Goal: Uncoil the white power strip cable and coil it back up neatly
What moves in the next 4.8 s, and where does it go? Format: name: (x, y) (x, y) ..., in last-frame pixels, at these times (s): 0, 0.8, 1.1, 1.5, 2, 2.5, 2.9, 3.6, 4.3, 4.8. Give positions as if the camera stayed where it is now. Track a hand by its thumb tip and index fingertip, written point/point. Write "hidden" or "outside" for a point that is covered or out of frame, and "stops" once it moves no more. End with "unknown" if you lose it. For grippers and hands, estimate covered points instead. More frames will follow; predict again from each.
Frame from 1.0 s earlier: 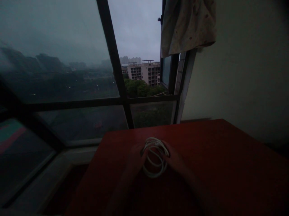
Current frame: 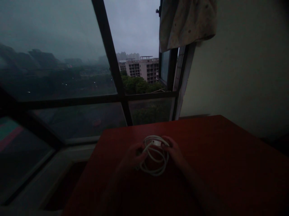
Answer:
white power strip with cable: (154, 154) (153, 145) (154, 145) (154, 146) (156, 150) (157, 154) (158, 154) (157, 149) stops
left hand: (149, 151)/(145, 154) (132, 145)/(130, 149) (141, 144)/(137, 138) (144, 149)/(143, 139) (146, 148)/(146, 139) (151, 149)/(149, 140) (151, 151)/(153, 143) (143, 146)/(146, 137) (144, 147)/(148, 136) (145, 148)/(148, 135)
right hand: (162, 145)/(162, 138) (170, 138)/(170, 142) (168, 138)/(166, 138) (167, 139)/(163, 136) (170, 137)/(161, 141) (160, 148)/(157, 145) (160, 148)/(156, 147) (164, 142)/(161, 142) (165, 141)/(162, 140) (164, 145)/(164, 135)

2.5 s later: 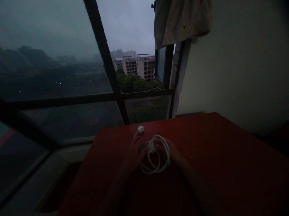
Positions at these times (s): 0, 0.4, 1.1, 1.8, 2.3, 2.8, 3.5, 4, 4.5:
white power strip with cable: (154, 152) (154, 152) (154, 147) stops
left hand: (148, 148)/(146, 139) (148, 150)/(150, 141) (140, 145)/(142, 135) (141, 146)/(145, 134) (142, 147)/(145, 134) (138, 142)/(138, 136) (140, 142)/(140, 135) (142, 147)/(138, 137) (149, 160)/(149, 163)
right hand: (156, 146)/(154, 143) (156, 147)/(153, 145) (160, 140)/(158, 140) (161, 139)/(158, 138) (161, 143)/(161, 133) (169, 136)/(168, 132) (167, 144)/(168, 140) (167, 145)/(170, 136) (167, 143)/(171, 133)

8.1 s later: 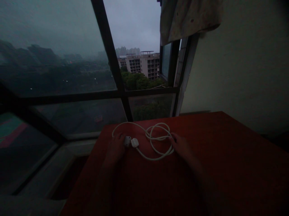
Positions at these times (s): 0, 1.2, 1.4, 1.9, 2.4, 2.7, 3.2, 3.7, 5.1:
left hand: (121, 144)/(126, 135) (140, 141)/(137, 143) (139, 139)/(135, 140) (135, 135)/(132, 135) (136, 136)/(132, 130) (137, 136)/(133, 130) (148, 142)/(145, 135) (156, 149)/(152, 134) (145, 151)/(148, 152)
right hand: (170, 138)/(169, 135) (174, 133)/(172, 132) (174, 134)/(171, 132) (169, 139)/(166, 138) (172, 138)/(168, 134) (174, 140)/(167, 136) (167, 144)/(164, 132) (165, 147)/(162, 131) (181, 150)/(173, 146)

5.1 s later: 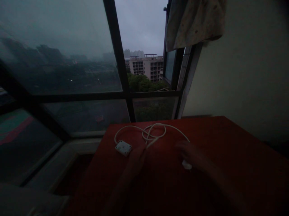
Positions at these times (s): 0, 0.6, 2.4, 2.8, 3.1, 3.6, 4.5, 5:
white power strip with cable: (151, 139) (152, 141) (154, 154) (167, 150) (166, 153) (165, 153) (164, 153) (162, 152)
right hand: (182, 151)/(174, 148) (157, 140)/(152, 141) (138, 135)/(131, 137) (164, 117)/(157, 118) (169, 120)/(164, 121) (167, 119)/(162, 119) (166, 119)/(160, 119) (153, 123)/(148, 123)

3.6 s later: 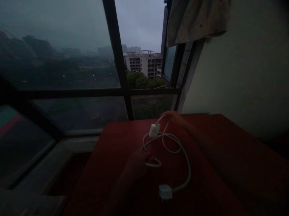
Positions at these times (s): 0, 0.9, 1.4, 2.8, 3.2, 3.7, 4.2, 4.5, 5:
white power strip with cable: (165, 151) (163, 151) (161, 150) (146, 145) (150, 148) (154, 149) (153, 147) (156, 146) (156, 142)
left hand: (152, 158)/(153, 160) (149, 138)/(149, 138) (145, 126)/(147, 126) (129, 123)/(130, 124) (125, 129)/(125, 130) (127, 134)/(129, 132) outside/(170, 205) (175, 181)/(175, 176) (144, 157)/(147, 148)
right hand: (166, 117)/(161, 117) (165, 117)/(158, 117) (152, 121)/(147, 120) (153, 148)/(148, 146) (168, 144)/(166, 146) (175, 140)/(173, 136) (173, 134)/(170, 135) (168, 132)/(166, 134) (172, 134)/(168, 133)

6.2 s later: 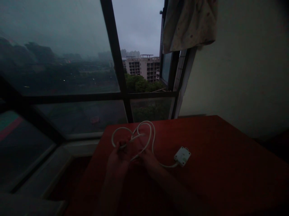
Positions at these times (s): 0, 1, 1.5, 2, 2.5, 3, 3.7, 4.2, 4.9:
white power strip with cable: (145, 143) (142, 150) (146, 146) (151, 143) (150, 143) (150, 143) (153, 146) (153, 151) (154, 141)
left hand: (120, 144)/(120, 142) (133, 164)/(133, 162) (134, 158)/(134, 155) (139, 140)/(138, 135) (135, 139)/(136, 138) (135, 143)/(134, 138) (137, 143)/(136, 138) (141, 144)/(140, 139) unknown
right hand: (137, 153)/(138, 152) (147, 153)/(145, 149) (152, 149)/(153, 140) (160, 145)/(158, 143) (148, 139)/(147, 138) (150, 128)/(149, 129) (159, 134)/(155, 130) (145, 137)/(143, 134) (154, 118)/(153, 119)

